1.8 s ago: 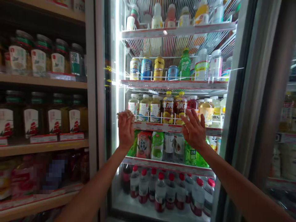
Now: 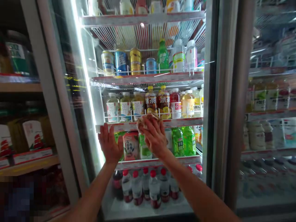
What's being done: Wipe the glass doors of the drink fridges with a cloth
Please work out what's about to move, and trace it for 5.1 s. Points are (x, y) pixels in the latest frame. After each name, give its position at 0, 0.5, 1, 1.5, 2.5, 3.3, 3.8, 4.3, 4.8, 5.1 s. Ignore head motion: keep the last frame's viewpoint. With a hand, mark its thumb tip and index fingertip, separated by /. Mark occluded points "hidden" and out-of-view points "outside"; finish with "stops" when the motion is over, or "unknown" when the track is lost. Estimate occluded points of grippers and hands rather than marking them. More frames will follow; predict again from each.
crumpled beige and brown cloth: (149, 121) (151, 119) (167, 128) (157, 130) (104, 131) (138, 140) (168, 129) (193, 133) (204, 144) (206, 134)
left hand: (122, 136)/(114, 125) (122, 136)/(114, 125) (121, 138)/(114, 126) (130, 154)/(124, 142) (87, 184)/(81, 171) (111, 173)/(104, 160) (147, 161)/(140, 147) (149, 160)/(142, 146) stops
right hand: (150, 133)/(144, 125) (152, 132)/(147, 123) (168, 139)/(165, 129) (159, 138)/(153, 128) (107, 149)/(94, 145) (140, 156)/(131, 151) (166, 148)/(161, 139) (187, 143)/(186, 133) (197, 148)/(199, 139) (198, 144)/(202, 134)

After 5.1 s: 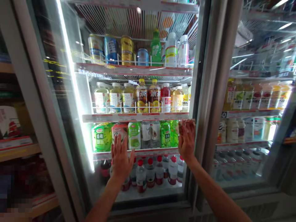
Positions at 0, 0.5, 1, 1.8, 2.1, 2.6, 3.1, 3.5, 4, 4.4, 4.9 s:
crumpled beige and brown cloth: (187, 126) (159, 129) (156, 127) (156, 116) (181, 105) (159, 112) (152, 109) (125, 111) (103, 96) (84, 128) (135, 145)
right hand: (180, 135)/(183, 126) (161, 135)/(159, 126) (157, 134)/(154, 125) (157, 125)/(154, 114) (171, 116)/(173, 105) (160, 122)/(159, 111) (153, 117)/(149, 105) (129, 118)/(119, 109) (101, 111)/(90, 102) (87, 141)/(73, 138) (139, 153)/(130, 148)

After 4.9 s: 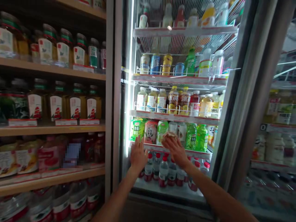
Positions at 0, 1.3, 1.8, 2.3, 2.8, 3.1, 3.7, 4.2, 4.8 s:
crumpled beige and brown cloth: (169, 139) (199, 158) (208, 153) (177, 139) (146, 151) (148, 147) (130, 140) (135, 134) (141, 133)
left hand: (145, 149)/(144, 138) (165, 163)/(164, 151) (165, 163)/(165, 151) (154, 162)/(153, 151) (145, 157)/(142, 149) (148, 159)/(146, 150) (141, 142)/(137, 135) (146, 139)/(144, 131) (148, 140)/(147, 134)
right hand: (172, 146)/(166, 140) (198, 160)/(194, 152) (204, 162)/(204, 154) (174, 154)/(169, 147) (148, 161)/(143, 158) (150, 155)/(146, 148) (188, 142)/(188, 133) stops

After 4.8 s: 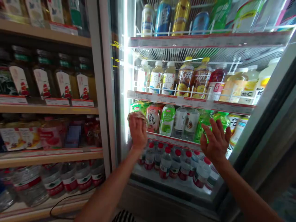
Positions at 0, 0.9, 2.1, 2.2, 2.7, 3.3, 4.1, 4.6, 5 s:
crumpled beige and brown cloth: (137, 118) (149, 114) (166, 128) (142, 113) (136, 112) (169, 126) (152, 104) (157, 107) (162, 111)
left hand: (146, 127)/(144, 119) (154, 124)/(156, 116) (163, 135)/(169, 129) (153, 125)/(155, 116) (148, 122)/(148, 112) (165, 132)/(171, 125) (158, 116)/(160, 106) (162, 118)/(165, 108) (167, 123)/(172, 114)

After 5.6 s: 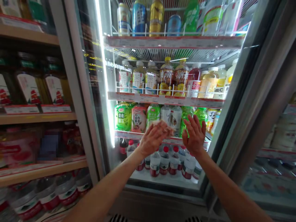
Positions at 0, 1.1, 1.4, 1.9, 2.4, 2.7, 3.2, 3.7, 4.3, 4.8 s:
crumpled beige and brown cloth: (163, 129) (152, 122) (157, 115) (160, 118) (168, 125) (213, 129) (207, 137) (210, 144) (185, 144) (203, 127)
left hand: (157, 134)/(164, 128) (151, 132)/(157, 125) (160, 125)/(160, 113) (146, 133)/(145, 119) (149, 135)/(146, 120) (150, 135)/(146, 121) (150, 145)/(149, 131) (151, 149)/(151, 136) (149, 154)/(149, 140) (147, 152)/(147, 139)
right hand: (184, 131)/(184, 120) (186, 131)/(184, 121) (178, 135)/(175, 124) (160, 129)/(157, 120) (168, 135)/(165, 127) (196, 137)/(203, 128) (192, 145)/(198, 136) (195, 151)/(202, 142) (181, 153)/(182, 143) (191, 138)/(198, 128)

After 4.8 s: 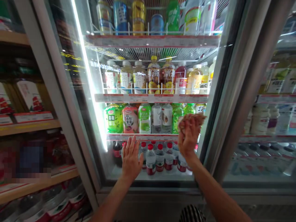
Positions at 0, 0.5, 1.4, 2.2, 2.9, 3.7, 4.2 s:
crumpled beige and brown cloth: (191, 121) (187, 118) (200, 102) (210, 98) (184, 89) (209, 71) (198, 66)
left hand: (141, 152)/(140, 139) (142, 145)/(139, 131) (149, 132)/(148, 118) (147, 129)/(149, 115) (144, 118)/(144, 103) (136, 115)/(136, 98) (120, 115)/(118, 100)
right hand: (182, 133)/(187, 122) (180, 129)/(182, 119) (188, 115)/(188, 104) (193, 109)/(191, 100) (179, 103)/(173, 93) (190, 90)/(189, 76) (180, 86)/(178, 72)

